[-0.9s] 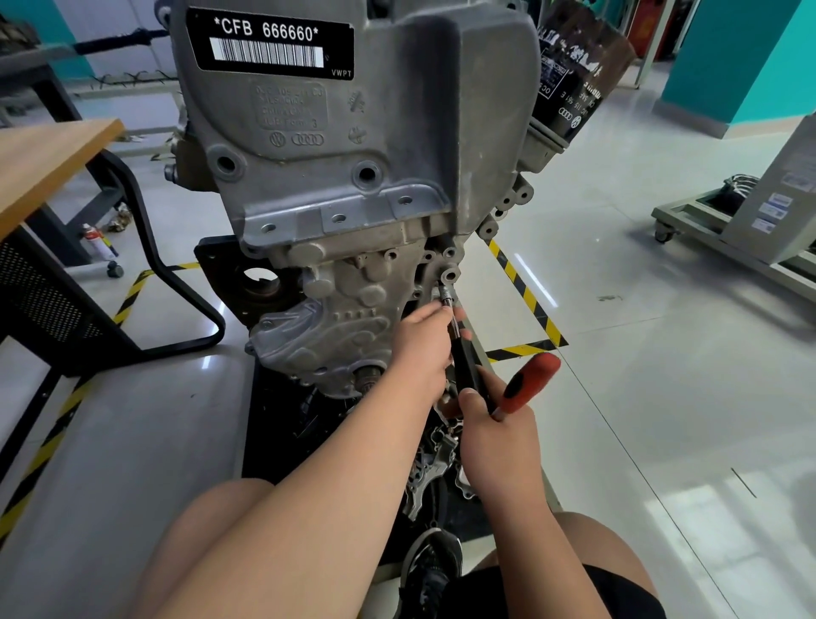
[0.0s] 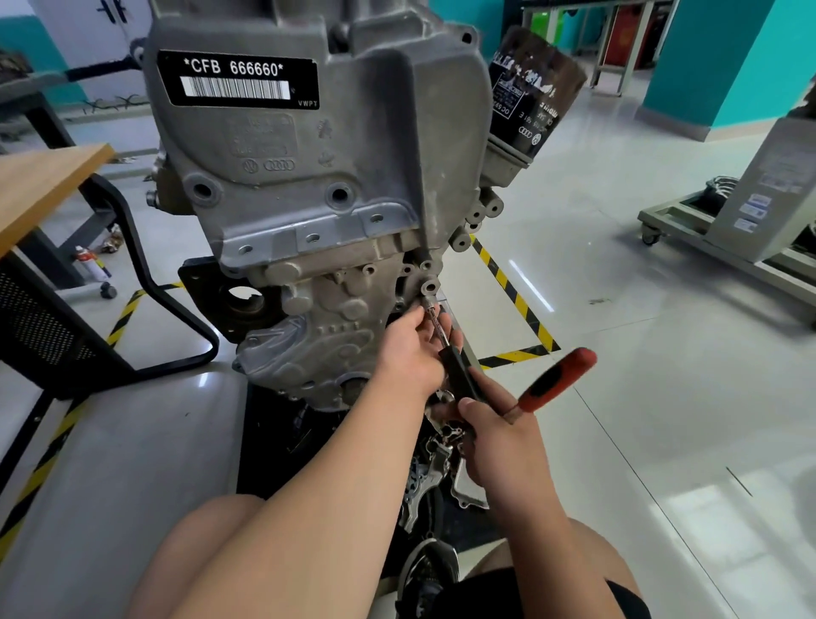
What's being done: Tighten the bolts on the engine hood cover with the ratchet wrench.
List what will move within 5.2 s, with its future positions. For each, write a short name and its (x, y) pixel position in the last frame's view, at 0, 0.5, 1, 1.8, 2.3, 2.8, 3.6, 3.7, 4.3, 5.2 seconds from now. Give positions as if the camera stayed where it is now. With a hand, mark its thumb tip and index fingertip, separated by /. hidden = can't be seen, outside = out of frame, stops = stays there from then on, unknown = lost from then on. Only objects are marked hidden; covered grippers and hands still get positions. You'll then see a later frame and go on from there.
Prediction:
red-handled ratchet wrench: (535, 396) (543, 384) (538, 380) (475, 400) (485, 406) (506, 397) (488, 384) (459, 410) (488, 384) (493, 384)
black-handled socket driver: (453, 364) (454, 362) (456, 361) (449, 356) (442, 367) (443, 363) (449, 370) (443, 356) (437, 369) (435, 377)
left hand: (427, 306)/(441, 308) (430, 303)/(445, 300) (434, 308)/(443, 301) (429, 308)/(434, 297) (424, 310)/(438, 314) (432, 317)/(449, 324) (451, 353)/(461, 367) (451, 359)/(461, 374) (442, 353)/(457, 374) (441, 350)/(450, 380)
right hand: (464, 404)/(458, 355) (469, 399)/(459, 364) (471, 397)/(456, 358) (458, 406)/(448, 387) (443, 410)/(431, 394) (451, 393)/(446, 353) (453, 397)/(454, 370) (439, 407)/(442, 375) (435, 380)/(434, 368) (445, 375)/(444, 365)

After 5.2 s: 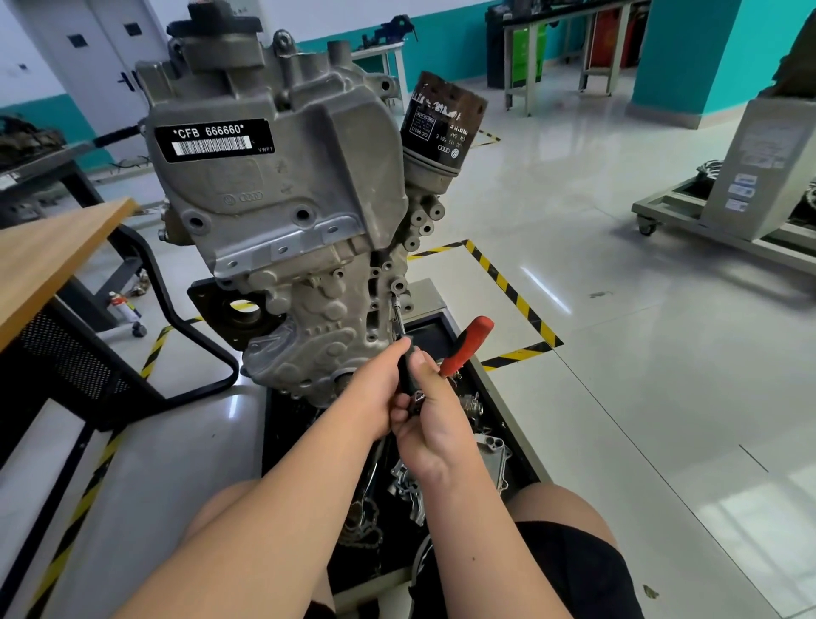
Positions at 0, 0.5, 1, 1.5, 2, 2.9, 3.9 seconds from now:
red-handled ratchet wrench: (455, 362) (463, 362) (468, 349) (498, 406) (298, 390) outside outside
black-handled socket driver: (404, 360) (406, 361) (409, 355) (395, 421) (160, 421) outside outside
left hand: (411, 338)/(420, 364) (410, 338)/(422, 360) (413, 332)/(430, 355) (340, 355)/(347, 361) (121, 386)/(200, 402) outside outside
right hand: (408, 355)/(407, 347) (414, 354)/(411, 347) (414, 354)/(409, 349) (427, 437)/(401, 436) (187, 419)/(150, 445) outside outside

